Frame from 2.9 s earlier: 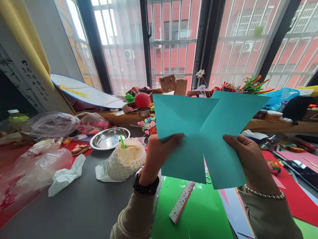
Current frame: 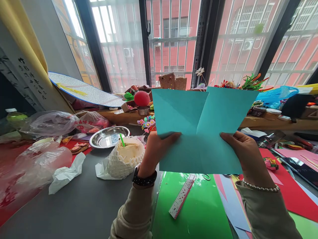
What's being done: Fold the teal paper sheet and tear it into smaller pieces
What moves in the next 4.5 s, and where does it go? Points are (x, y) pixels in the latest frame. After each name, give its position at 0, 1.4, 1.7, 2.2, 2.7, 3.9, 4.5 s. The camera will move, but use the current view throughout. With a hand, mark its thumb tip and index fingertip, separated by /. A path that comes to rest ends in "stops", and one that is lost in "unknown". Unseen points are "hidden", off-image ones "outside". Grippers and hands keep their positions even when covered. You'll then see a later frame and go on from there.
teal paper sheet: (177, 129) (171, 158) (172, 161) stops
teal paper sheet: (225, 129) (234, 123) (221, 125) (215, 135) (220, 128) (195, 139) (208, 151)
left hand: (179, 135)/(176, 136) (175, 146)/(172, 147) (184, 138)/(184, 142) (187, 143)/(186, 145) (191, 139)/(188, 144) (184, 135)/(184, 136) (196, 143)/(195, 144)
right hand: (221, 134)/(221, 131) (234, 129)/(236, 127) (223, 130)/(224, 128) (222, 130)/(223, 128) unknown

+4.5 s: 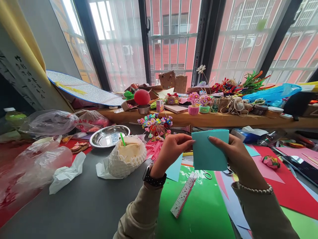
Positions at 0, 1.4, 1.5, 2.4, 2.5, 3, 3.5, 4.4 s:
teal paper sheet: (210, 150) (204, 155) (203, 155) (199, 161) (199, 163) (199, 170) (204, 172) (201, 170)
left hand: (198, 142)/(197, 143) (188, 142)/(187, 146) (187, 144)/(186, 146) (192, 148)/(196, 146) (192, 148)/(196, 146) (194, 149)/(197, 149) (198, 149)/(199, 150) (196, 147)/(198, 147)
right hand: (211, 139)/(210, 138) (213, 140)/(214, 142) (212, 141)/(215, 145) (208, 146)/(208, 147) (207, 146)/(206, 147) (210, 148)/(207, 148) (209, 146)/(207, 144) (205, 150)/(205, 151)

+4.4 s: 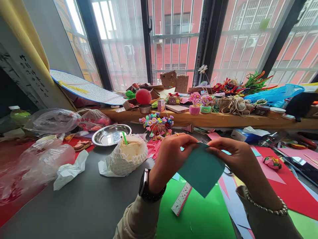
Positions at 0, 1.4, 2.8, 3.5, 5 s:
teal paper sheet: (202, 168) (190, 155) (199, 140) (202, 156) (200, 154)
left hand: (198, 145)/(200, 146) (190, 145)/(190, 146) (192, 142)/(184, 119) (201, 146)/(202, 145) (196, 145)/(196, 145)
right hand: (206, 148)/(206, 150) (204, 149)/(204, 150) (213, 142)/(212, 144) (207, 147)/(203, 147) (204, 147)/(202, 146)

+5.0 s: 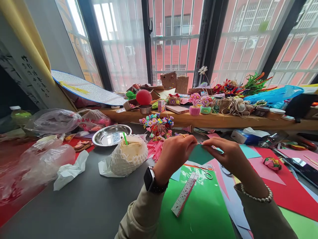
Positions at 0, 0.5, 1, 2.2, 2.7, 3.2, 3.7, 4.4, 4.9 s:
teal paper sheet: (200, 155) (200, 152) (201, 155) (201, 150) (193, 150) (193, 151) (207, 146) (206, 134) (206, 135)
left hand: (196, 145)/(196, 146) (193, 144)/(192, 145) (200, 149)/(199, 149) (186, 142)/(190, 138) (190, 143)/(190, 143) (188, 143)/(189, 143) (182, 137)/(183, 138) (191, 135)/(190, 135) (189, 134)/(188, 135)
right hand: (204, 147)/(202, 147) (208, 147)/(206, 147) (206, 148)/(202, 148) (212, 147)/(208, 147) (213, 146)/(208, 145) (213, 145)/(210, 143) (218, 140)/(217, 141) (225, 132)/(222, 132) (223, 134)/(221, 133)

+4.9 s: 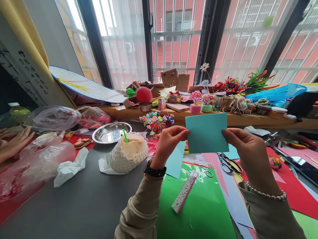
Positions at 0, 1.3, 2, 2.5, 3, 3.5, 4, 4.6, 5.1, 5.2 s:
teal paper sheet: (207, 133) (201, 159) (195, 153) (200, 154) (195, 155) (192, 150) (196, 155) (195, 150) (199, 156) (198, 154)
left hand: (190, 132)/(189, 133) (200, 147)/(200, 148) (191, 145)/(192, 147) (186, 141)/(187, 143) (192, 144)/(192, 144) (190, 142)/(189, 143) (189, 142)/(189, 142) (192, 143)/(192, 144) (196, 146)/(196, 146) (195, 145)/(195, 145)
right hand: (225, 132)/(222, 131) (206, 148)/(202, 149) (211, 144)/(208, 142) (209, 148)/(204, 148) (206, 147)/(200, 148) (214, 140)/(210, 140) (207, 147)/(201, 147) (211, 145)/(205, 145) (205, 147)/(200, 145) (203, 146)/(199, 146)

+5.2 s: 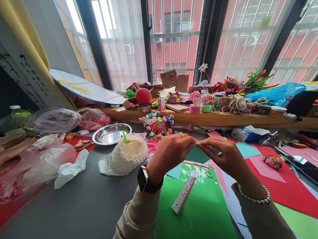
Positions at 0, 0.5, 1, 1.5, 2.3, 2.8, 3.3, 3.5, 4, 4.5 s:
teal paper sheet: (197, 154) (198, 153) (191, 145) (197, 152) (193, 156) (189, 123) (200, 127) (199, 128) (199, 137) (199, 143)
left hand: (194, 145)/(194, 145) (196, 145)/(196, 144) (186, 140)/(186, 142) (189, 143)/(190, 144) (185, 142)/(186, 143) (167, 121)/(168, 122) (176, 125)/(175, 122) (183, 128)/(178, 119) (204, 141)/(189, 121) (203, 136)/(208, 130)
right hand: (202, 146)/(198, 146) (204, 146)/(199, 146) (219, 137)/(215, 136) (204, 147)/(200, 146) (215, 147)/(208, 147) (216, 134)/(209, 136) (210, 136)/(209, 142) (209, 137)/(210, 144) (205, 144)/(210, 151) (201, 148)/(201, 151)

